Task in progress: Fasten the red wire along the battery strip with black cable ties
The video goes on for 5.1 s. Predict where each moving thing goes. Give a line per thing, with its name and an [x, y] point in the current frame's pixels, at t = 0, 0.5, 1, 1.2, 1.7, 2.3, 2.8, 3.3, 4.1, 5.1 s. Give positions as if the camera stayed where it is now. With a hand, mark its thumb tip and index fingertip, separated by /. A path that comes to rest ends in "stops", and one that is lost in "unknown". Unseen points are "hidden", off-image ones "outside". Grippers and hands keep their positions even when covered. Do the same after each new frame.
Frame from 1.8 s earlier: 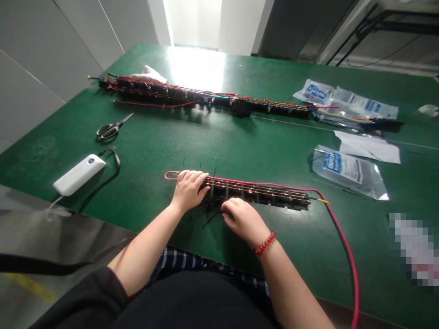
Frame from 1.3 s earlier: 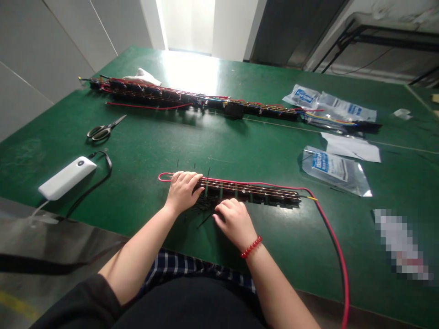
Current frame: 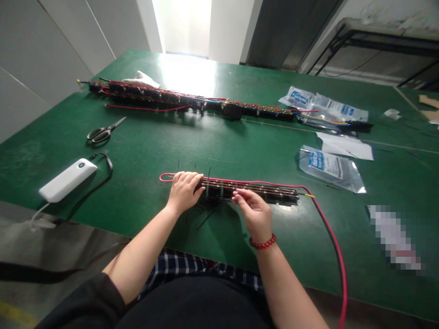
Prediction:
black cable tie: [234, 195] [247, 192] [247, 193] [246, 193] [246, 195] [245, 193] [245, 193] [247, 192] [240, 171] [243, 179]
right hand: [236, 196]/[237, 190] [257, 189]/[258, 189] [253, 190]/[253, 189] [252, 190]/[252, 189] [250, 191]/[252, 190] [251, 190]/[252, 189] [251, 191]/[252, 189] [252, 191]/[253, 190] [241, 167]/[242, 167] [243, 177]/[245, 178]

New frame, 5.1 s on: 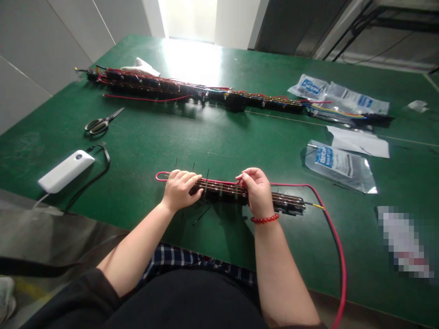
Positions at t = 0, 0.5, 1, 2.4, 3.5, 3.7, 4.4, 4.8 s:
left hand: [201, 189]/[202, 178] [200, 194]/[201, 184] [200, 194]/[200, 183] [207, 182]/[204, 184] [193, 174]/[193, 176] [188, 177]/[188, 181] [190, 181]/[190, 182] [188, 181]/[190, 180]
right hand: [242, 173]/[245, 174] [244, 180]/[246, 180] [244, 182]/[245, 181] [240, 185]/[241, 185] [239, 186]/[239, 186] stops

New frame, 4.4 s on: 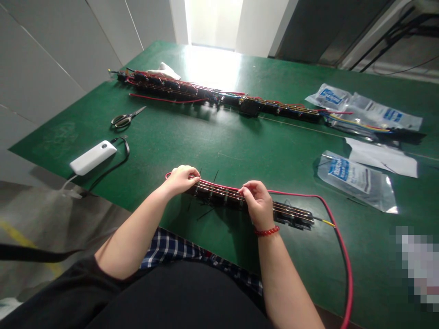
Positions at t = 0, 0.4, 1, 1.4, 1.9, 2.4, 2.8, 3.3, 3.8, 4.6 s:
left hand: [198, 178]/[198, 179] [197, 178]/[199, 177] [183, 171]/[183, 172] [183, 175]/[182, 177] [184, 175]/[183, 176] [184, 174]/[183, 172] [209, 184]/[210, 175] [225, 198]/[227, 185] stops
right hand: [243, 188]/[244, 187] [243, 188]/[243, 187] [242, 188]/[242, 187] [242, 188]/[243, 187] [242, 188]/[242, 187] [242, 188]/[242, 187] [243, 187]/[243, 186] [243, 188]/[242, 187] [244, 186]/[244, 185] [250, 206]/[258, 189]

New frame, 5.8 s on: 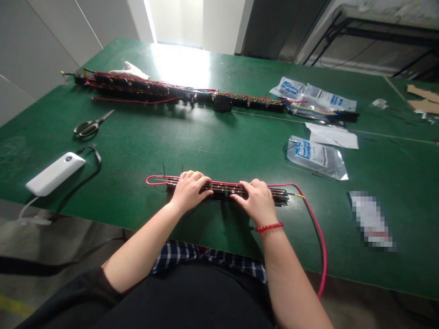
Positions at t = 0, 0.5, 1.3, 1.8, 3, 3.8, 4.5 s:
left hand: [212, 190]/[210, 182] [228, 195]/[226, 183] [237, 193]/[239, 185] [236, 191]/[242, 186] [240, 196]/[241, 186] [240, 195]/[241, 185] [241, 194]/[247, 182]
right hand: [234, 194]/[240, 183] [235, 192]/[240, 183] [239, 193]/[241, 185] [240, 193]/[240, 186] [272, 187]/[271, 188] [276, 188]/[278, 190] [259, 198]/[257, 186]

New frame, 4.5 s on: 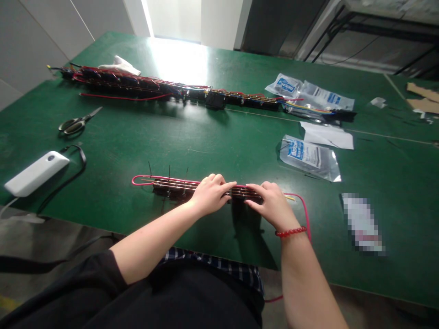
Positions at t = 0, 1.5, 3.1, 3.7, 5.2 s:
left hand: [229, 195]/[236, 183] [240, 198]/[240, 187] [240, 199]/[240, 188] [240, 199]/[241, 189] [199, 192]/[198, 181]
right hand: [248, 199]/[246, 187] [261, 194]/[260, 179] [303, 210]/[303, 209] [245, 200]/[246, 195] [237, 198]/[245, 191]

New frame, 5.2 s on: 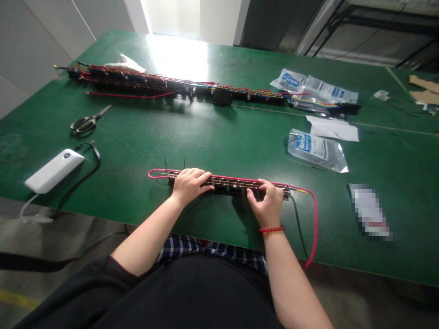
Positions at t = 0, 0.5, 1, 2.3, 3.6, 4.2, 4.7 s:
right hand: [251, 191]/[258, 184] [244, 195]/[244, 191] [231, 194]/[234, 192] [237, 187]/[235, 193] [219, 190]/[216, 188] [216, 184]/[213, 184] [216, 185]/[214, 185]

